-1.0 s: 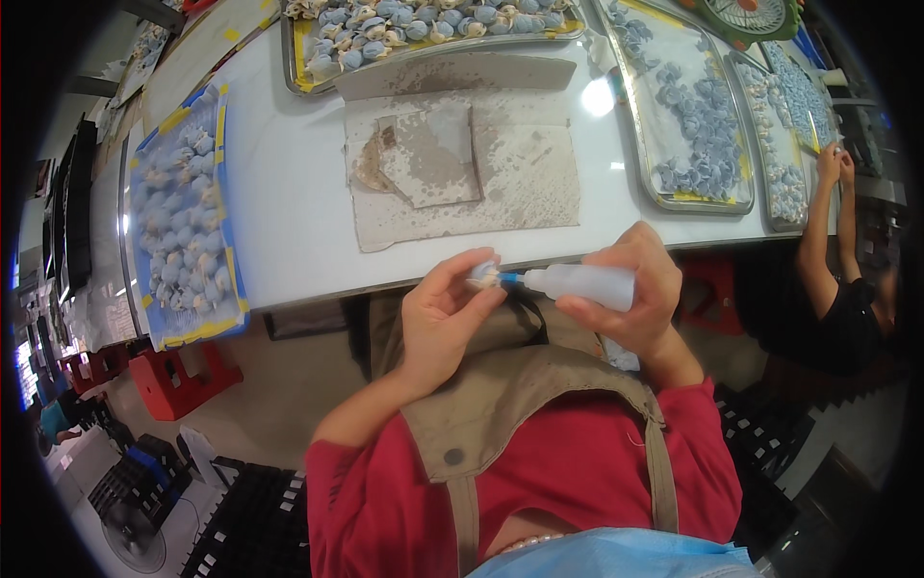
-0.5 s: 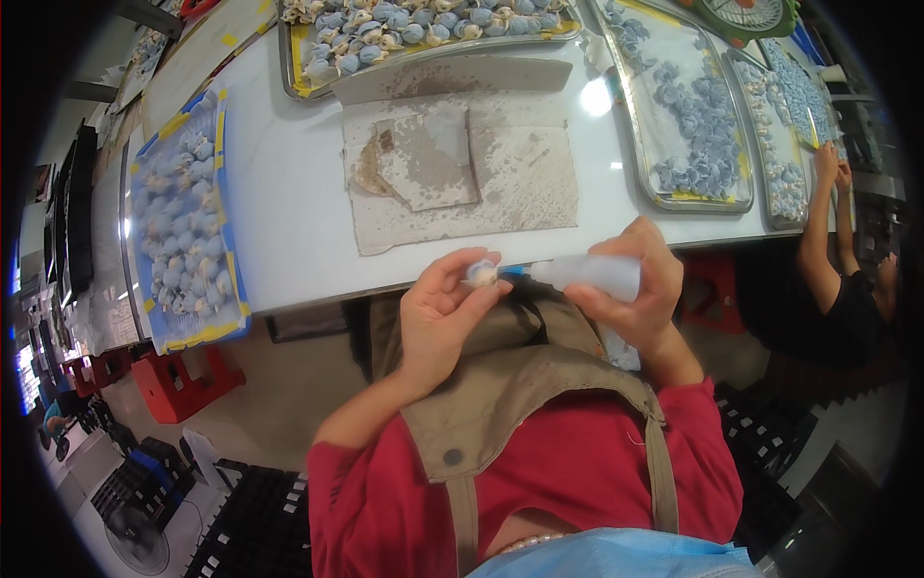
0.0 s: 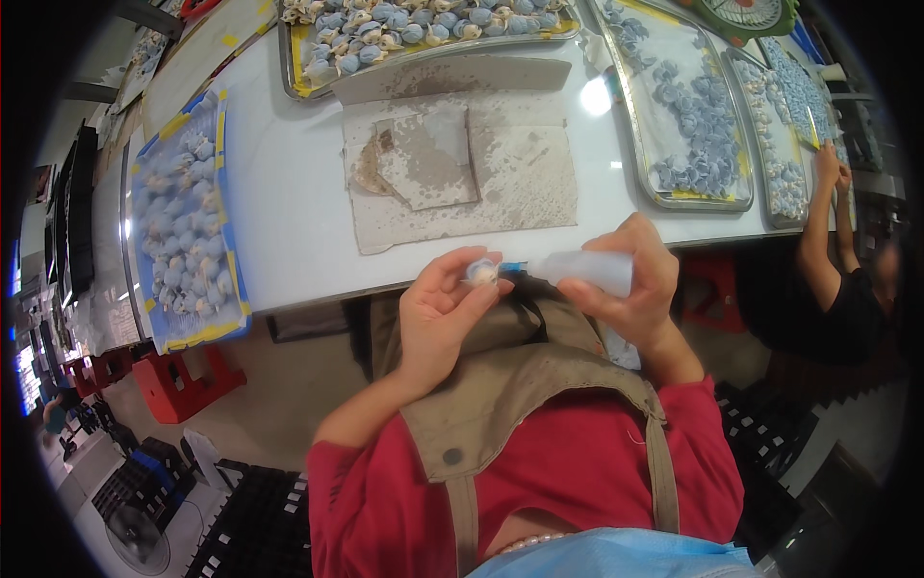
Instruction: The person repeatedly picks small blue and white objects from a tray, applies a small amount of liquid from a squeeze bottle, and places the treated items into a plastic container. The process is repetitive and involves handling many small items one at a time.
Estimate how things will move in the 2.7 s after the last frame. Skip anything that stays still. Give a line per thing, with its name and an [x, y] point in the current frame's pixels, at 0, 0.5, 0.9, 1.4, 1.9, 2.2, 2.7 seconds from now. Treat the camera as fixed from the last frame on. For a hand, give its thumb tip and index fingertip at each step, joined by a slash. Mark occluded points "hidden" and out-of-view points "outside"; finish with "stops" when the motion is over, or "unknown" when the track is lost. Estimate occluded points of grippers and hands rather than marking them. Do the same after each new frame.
white squeeze bottle with blue nozzle: [586, 270] [532, 157] [504, 179] stops
small blue and white figurine: [482, 273] [472, 267] [482, 269] [487, 272] [488, 268] [497, 273] [504, 282]
small blue shell piece: hidden hidden hidden [666, 105] [613, 163] [507, 285] [508, 286]
left hand: [488, 288]/[482, 249] [473, 280]/[468, 244] [483, 281]/[478, 246] [492, 287]/[485, 249] [496, 287]/[486, 244] [509, 303]/[502, 250] [511, 305]/[507, 261]
right hand: [559, 280]/[595, 255] [541, 158]/[548, 150] [664, 106]/[663, 96] [662, 108]/[667, 95] [622, 181]/[628, 161] [528, 295]/[529, 277] [531, 305]/[531, 291]

